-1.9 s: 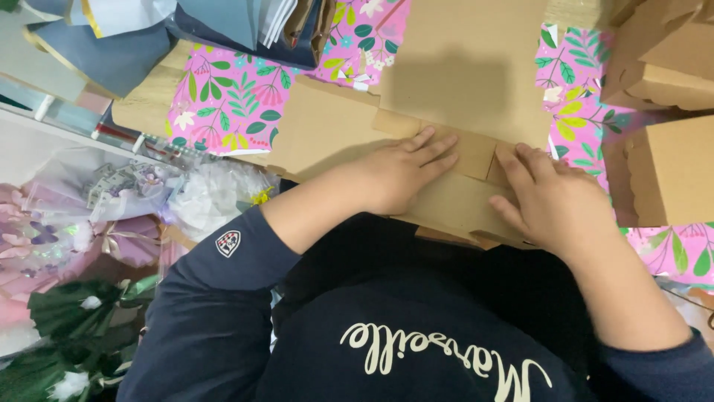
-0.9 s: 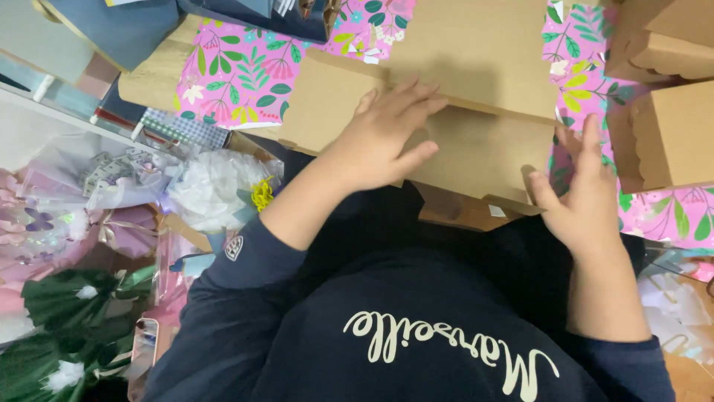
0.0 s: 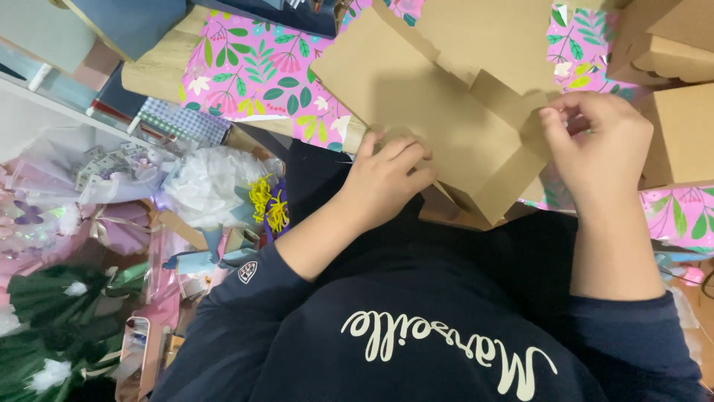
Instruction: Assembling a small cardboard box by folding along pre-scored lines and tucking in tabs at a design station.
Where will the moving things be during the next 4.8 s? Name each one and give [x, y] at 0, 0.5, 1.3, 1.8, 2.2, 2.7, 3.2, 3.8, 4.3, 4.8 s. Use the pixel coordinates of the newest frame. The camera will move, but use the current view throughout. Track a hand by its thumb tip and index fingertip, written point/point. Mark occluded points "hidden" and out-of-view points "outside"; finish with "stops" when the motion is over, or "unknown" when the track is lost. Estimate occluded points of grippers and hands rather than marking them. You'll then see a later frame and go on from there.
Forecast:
brown cardboard box blank: [430, 112] [421, 107] [409, 99] stops
left hand: [407, 165]/[425, 174] [452, 218]/[434, 177] [442, 195]/[428, 178] [430, 180]/[430, 182] [430, 173]/[420, 168] stops
right hand: [550, 112]/[553, 112] [527, 110]/[532, 116] [448, 172]/[458, 151] [442, 176]/[452, 188] [447, 182]/[451, 188] [447, 182]/[450, 190] [446, 193]/[446, 194] [446, 192]/[447, 199] [442, 191]/[443, 194] [440, 191]/[442, 193]

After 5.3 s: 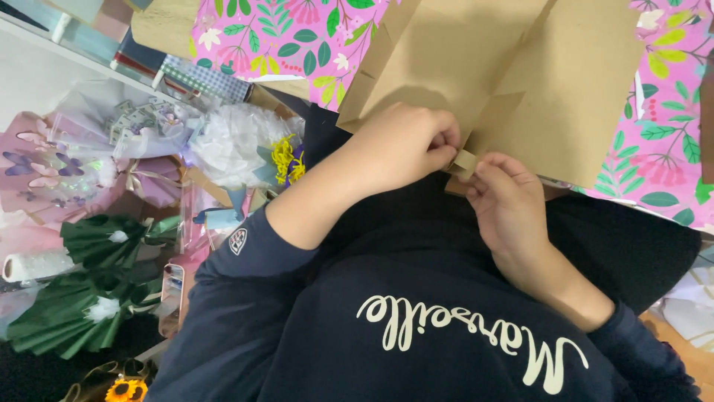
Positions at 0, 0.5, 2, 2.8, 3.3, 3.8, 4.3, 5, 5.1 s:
brown cardboard box blank: [448, 58] [456, 57] [449, 57] [501, 60] [501, 50] [500, 47] [509, 43] [493, 46] [493, 47]
left hand: [451, 149]/[453, 149] [464, 154]/[463, 155] [468, 168]/[469, 151] [419, 142]/[414, 138] [441, 136]/[436, 146] [447, 141]/[450, 152] [468, 135]/[471, 141] [473, 124]/[449, 147] [473, 126]/[447, 147]
right hand: [476, 165]/[480, 166] [480, 163]/[507, 149] [427, 190]/[476, 137] [597, 145]/[578, 125] [468, 141]/[472, 134] [494, 131]/[490, 130] [514, 115]/[512, 125] [506, 136]/[489, 138] [504, 136]/[489, 138]

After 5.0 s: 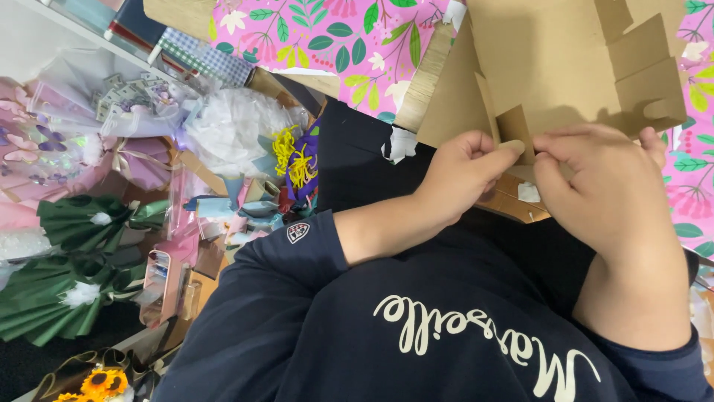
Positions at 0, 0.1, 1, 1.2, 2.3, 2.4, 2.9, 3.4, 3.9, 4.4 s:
left hand: [519, 143]/[488, 164] [519, 144]/[487, 164] [518, 151]/[492, 163] [514, 154]/[484, 165] [510, 151]/[480, 164] [511, 147]/[481, 162] [504, 153]/[481, 158] [501, 145]/[475, 156] [506, 145]/[480, 159] [505, 134]/[488, 158]
right hand: [550, 158]/[528, 157] [548, 158]/[528, 157] [535, 152]/[531, 153] [529, 155]/[525, 150] [532, 152]/[535, 167] [531, 151]/[535, 166] [518, 162]/[518, 165] [520, 144]/[517, 162] [510, 147]/[520, 161] [520, 133]/[520, 148]

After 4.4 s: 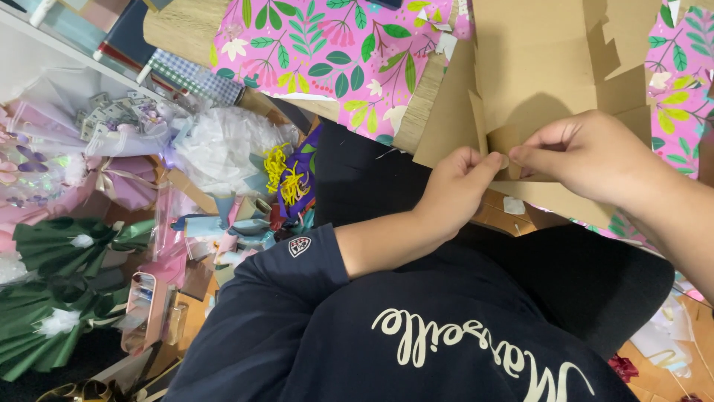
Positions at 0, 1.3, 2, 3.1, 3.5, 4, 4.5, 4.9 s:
brown cardboard box blank: [541, 84] [538, 85] [542, 80] [543, 62] [551, 62] [528, 63] [526, 54] [533, 46]
left hand: [497, 155]/[482, 177] [501, 160]/[484, 181] [508, 158]/[485, 178] [508, 186]/[522, 160] [492, 187]/[515, 164] [492, 191]/[504, 166] [498, 168]/[510, 159] [522, 163]/[513, 161]
right hand: [511, 154]/[512, 167] [519, 164]/[509, 168] [516, 168]/[523, 185] [518, 173]/[508, 182] [505, 168]/[506, 176] [499, 182]/[495, 182] [496, 172]/[495, 177] [499, 176]/[500, 185]

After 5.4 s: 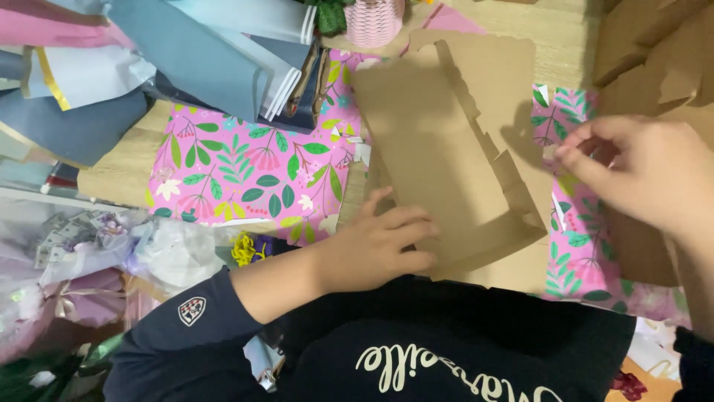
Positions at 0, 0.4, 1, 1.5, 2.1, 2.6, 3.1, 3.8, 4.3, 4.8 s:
brown cardboard box blank: [446, 156] [438, 172] [455, 217] [451, 225] [463, 213] [449, 235] [448, 224] [472, 208] [486, 207] [474, 215]
left hand: [415, 250]/[424, 261] [384, 259]/[400, 256] [404, 273]/[392, 237] [389, 274]/[378, 250] [449, 275]/[435, 244] [514, 226]/[469, 249] [490, 228]/[478, 239] [478, 256]/[487, 257] [483, 262]/[500, 230] [503, 245]/[491, 251]
right hand: [556, 155]/[563, 155] [513, 201]/[518, 221] [536, 250]/[531, 251] [532, 254]/[532, 258] [541, 261]/[535, 258] [523, 264]/[519, 263] [531, 260]/[524, 261] [517, 265]/[526, 277] [523, 258]/[521, 278] [520, 261]/[519, 284]

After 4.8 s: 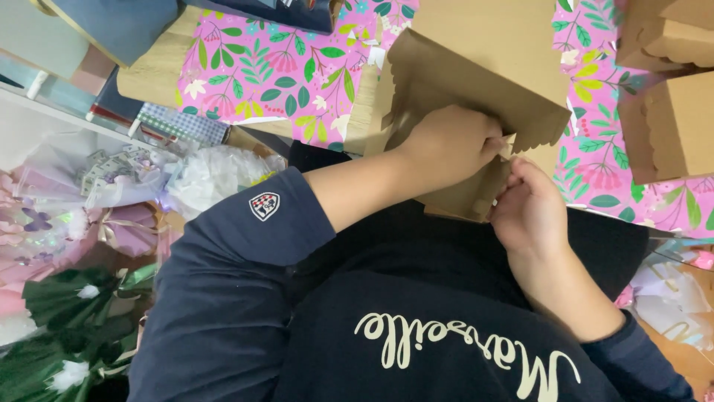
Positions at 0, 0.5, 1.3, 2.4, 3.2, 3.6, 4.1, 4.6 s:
left hand: [499, 136]/[489, 151] [503, 139]/[502, 135] [495, 139]/[500, 133] [489, 137]/[496, 135] [492, 135]/[492, 135] [495, 140]/[495, 137] [493, 145]/[498, 141] [499, 143]/[505, 142]
right hand: [516, 159]/[513, 182] [516, 158]/[514, 177] [514, 156]/[511, 172] [516, 154]/[512, 169] [514, 152]/[507, 169] [512, 154]/[511, 167] [502, 156]/[509, 172] [501, 154]/[509, 173]

